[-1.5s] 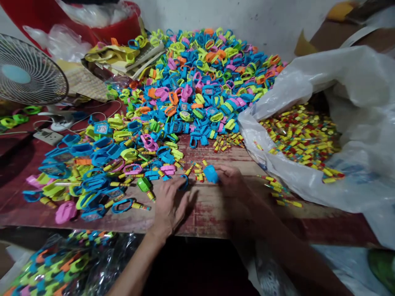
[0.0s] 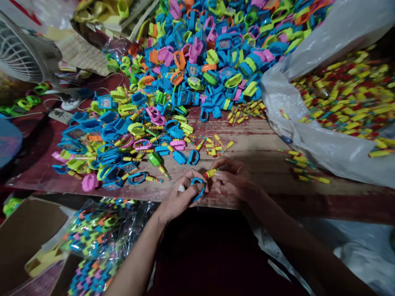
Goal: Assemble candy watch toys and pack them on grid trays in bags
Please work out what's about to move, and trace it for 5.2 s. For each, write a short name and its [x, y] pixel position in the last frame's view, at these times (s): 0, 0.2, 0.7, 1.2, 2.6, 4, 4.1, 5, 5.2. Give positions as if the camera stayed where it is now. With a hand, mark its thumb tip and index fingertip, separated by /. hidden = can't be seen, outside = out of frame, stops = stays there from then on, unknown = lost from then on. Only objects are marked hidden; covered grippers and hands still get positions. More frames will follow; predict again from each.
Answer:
blue toy watch: [197, 187] [195, 190] [207, 199] [196, 184] [198, 171] hidden hidden hidden hidden
yellow candy tube: [210, 173] [205, 178] [221, 188] [207, 178] [212, 166] hidden hidden hidden hidden
lime toy watch with candy tube: hidden hidden hidden hidden hidden [180, 159] [186, 164] stops
yellow candy tube: hidden hidden hidden hidden hidden [184, 167] [202, 164] [217, 160] [221, 155]
left hand: [207, 183]/[204, 183] [205, 184]/[202, 186] [217, 187]/[211, 194] [205, 182]/[205, 184] [178, 142]/[181, 136] [171, 160]/[173, 153] [172, 161]/[174, 154] [209, 111]/[209, 112] [207, 112]/[204, 116]
right hand: [213, 175]/[211, 172] [211, 178]/[208, 177] [223, 185]/[222, 188] [221, 171]/[216, 160] [195, 126]/[195, 127] [182, 170]/[181, 169] [198, 164]/[195, 167] [219, 163]/[213, 157] [224, 155]/[220, 152]

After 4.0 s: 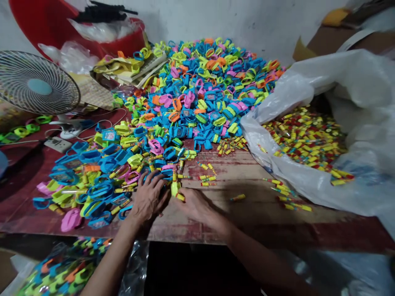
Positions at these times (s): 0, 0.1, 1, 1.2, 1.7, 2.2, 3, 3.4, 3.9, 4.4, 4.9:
lime toy watch with candy tube: [175, 188] [181, 194] stops
blue toy watch: hidden hidden hidden [202, 141] [186, 179] [191, 181] [193, 209] [204, 222] [167, 176] hidden hidden
yellow candy tube: [180, 197] [198, 193] [211, 189] [214, 184] [202, 181] [219, 180] [205, 197] [190, 182] [176, 169] hidden hidden
blue toy watch: hidden hidden hidden hidden hidden hidden hidden hidden hidden [204, 150] [185, 183]
yellow candy tube: hidden hidden hidden [223, 189] [207, 187] [227, 184] [219, 195] [222, 181] [224, 170] [212, 153] [209, 178]
left hand: [168, 189]/[169, 183] [169, 190]/[171, 183] [202, 143]/[202, 145] [201, 146]/[198, 149] [194, 179]/[190, 175] [204, 180]/[197, 175] [202, 205]/[201, 202] [216, 216]/[209, 218] [172, 176]/[172, 172] [175, 170]/[175, 156] [198, 186]/[192, 185]
right hand: [178, 200]/[176, 199] [193, 194]/[190, 196] [213, 192]/[207, 186] [217, 185]/[213, 181] [197, 186]/[195, 181] [218, 185]/[212, 177] [211, 197]/[204, 197] unknown

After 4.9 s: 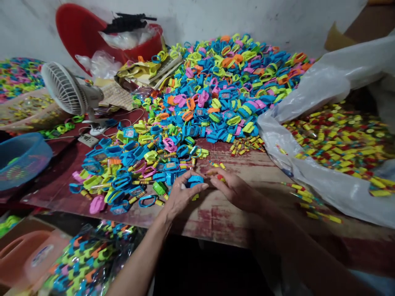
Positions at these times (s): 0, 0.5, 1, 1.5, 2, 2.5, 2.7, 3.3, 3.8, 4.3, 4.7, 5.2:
blue toy watch: [196, 181] [195, 186] [197, 191] [202, 196] [172, 173] hidden hidden hidden hidden hidden hidden hidden
yellow candy tube: [220, 178] [210, 182] [212, 184] [217, 189] hidden hidden hidden hidden hidden hidden hidden hidden
lime toy watch: hidden hidden hidden hidden hidden hidden hidden hidden [199, 185] [202, 192] [204, 198] [206, 200]
yellow candy tube: hidden hidden hidden hidden hidden hidden hidden [241, 134] [220, 180] [217, 185] [217, 186] [215, 191]
left hand: [208, 185]/[202, 183] [207, 187]/[205, 186] [208, 191]/[206, 186] [210, 198]/[210, 198] [171, 165]/[167, 154] [174, 162]/[175, 152] [181, 167]/[185, 157] [194, 175]/[199, 163] [205, 173]/[204, 177] [203, 180]/[207, 187] [206, 187]/[209, 193] [208, 189]/[208, 197]
right hand: [212, 181]/[206, 175] [209, 185]/[202, 180] [212, 185]/[206, 184] [216, 192]/[213, 195] [235, 165]/[229, 160] [239, 150]/[235, 149] [240, 133]/[238, 130] [234, 133]/[230, 133] [212, 180]/[209, 180] [218, 185]/[212, 183] [217, 187]/[210, 185] [217, 190]/[212, 191]

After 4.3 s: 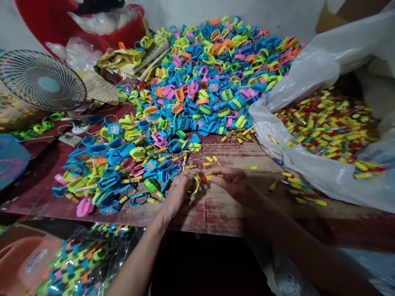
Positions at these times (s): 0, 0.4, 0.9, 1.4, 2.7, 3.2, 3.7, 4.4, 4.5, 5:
lime toy watch: [194, 186] [196, 191] [198, 193] [204, 209] [137, 156] stops
yellow candy tube: [209, 178] [208, 179] [207, 184] [216, 202] [150, 150] [150, 150] [150, 150] hidden hidden hidden
lime toy watch: hidden hidden hidden hidden hidden [241, 118] [238, 119] [195, 173] [195, 171] [187, 180]
left hand: [194, 173]/[198, 180] [197, 181]/[200, 187] [199, 182]/[199, 190] [213, 203]/[209, 208] [205, 198]/[215, 192] unknown
right hand: [208, 178]/[202, 176] [208, 180]/[201, 178] [209, 183]/[203, 184] [218, 201]/[214, 205] [257, 196]/[247, 184] [233, 130]/[229, 129] [238, 118]/[239, 128] [200, 167]/[205, 177] [198, 166]/[205, 178] [210, 182]/[204, 181]

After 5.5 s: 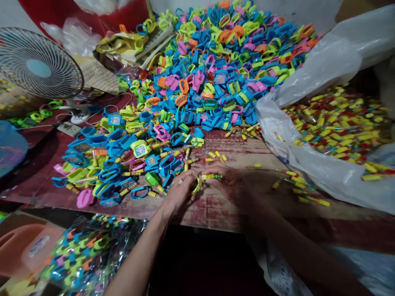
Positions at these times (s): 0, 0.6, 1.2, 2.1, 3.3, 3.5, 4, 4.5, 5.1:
lime toy watch: [197, 185] [203, 188] [206, 190] [207, 193] hidden hidden hidden hidden hidden
yellow candy tube: [210, 176] [212, 181] [217, 181] [218, 193] hidden hidden hidden hidden hidden
lime toy watch: hidden hidden hidden hidden hidden hidden hidden [211, 154] [189, 176]
yellow candy tube: hidden hidden hidden hidden hidden [217, 138] [223, 143] [233, 150] [208, 172]
left hand: [198, 175]/[200, 185] [206, 177]/[205, 188] [210, 178]/[206, 190] [219, 196]/[213, 198] [175, 163]/[176, 146] [175, 166]/[175, 154] [177, 164]/[178, 154] [195, 160]/[197, 150] [199, 175]/[196, 174]
right hand: [208, 181]/[201, 178] [214, 183]/[207, 181] [219, 182]/[213, 182] [227, 196]/[213, 196] [202, 142]/[202, 140] [216, 141]/[214, 141] [210, 140]/[214, 139] [220, 154]/[220, 158] [211, 176]/[202, 171]

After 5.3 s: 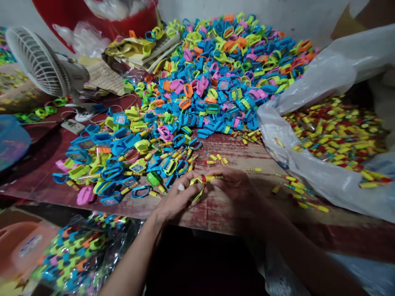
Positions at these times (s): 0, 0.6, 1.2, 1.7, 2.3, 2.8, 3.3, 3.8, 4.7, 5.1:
lime toy watch: [197, 190] [201, 195] [208, 202] hidden hidden hidden hidden hidden hidden hidden
yellow candy tube: [211, 178] [212, 185] [220, 194] hidden hidden hidden hidden hidden hidden hidden
blue toy watch: hidden hidden hidden hidden hidden [220, 143] [206, 170] [207, 179] [209, 190] [213, 190]
yellow candy tube: hidden hidden hidden hidden [228, 136] [233, 146] [222, 173] [221, 169] [223, 180] [229, 183]
left hand: [206, 184]/[203, 184] [210, 193]/[206, 191] [217, 196]/[212, 203] [172, 150]/[167, 137] [201, 132]/[201, 130] [215, 144]/[215, 142] [210, 167]/[211, 165] [213, 172]/[211, 173] [216, 185]/[216, 189] [220, 185]/[219, 188]
right hand: [212, 180]/[204, 177] [214, 185]/[207, 186] [224, 198]/[214, 197] [247, 139]/[246, 138] [223, 136]/[220, 136] [229, 145]/[226, 138] [210, 173]/[207, 175] [223, 171]/[216, 167] [225, 181]/[218, 179] [231, 183]/[225, 182]

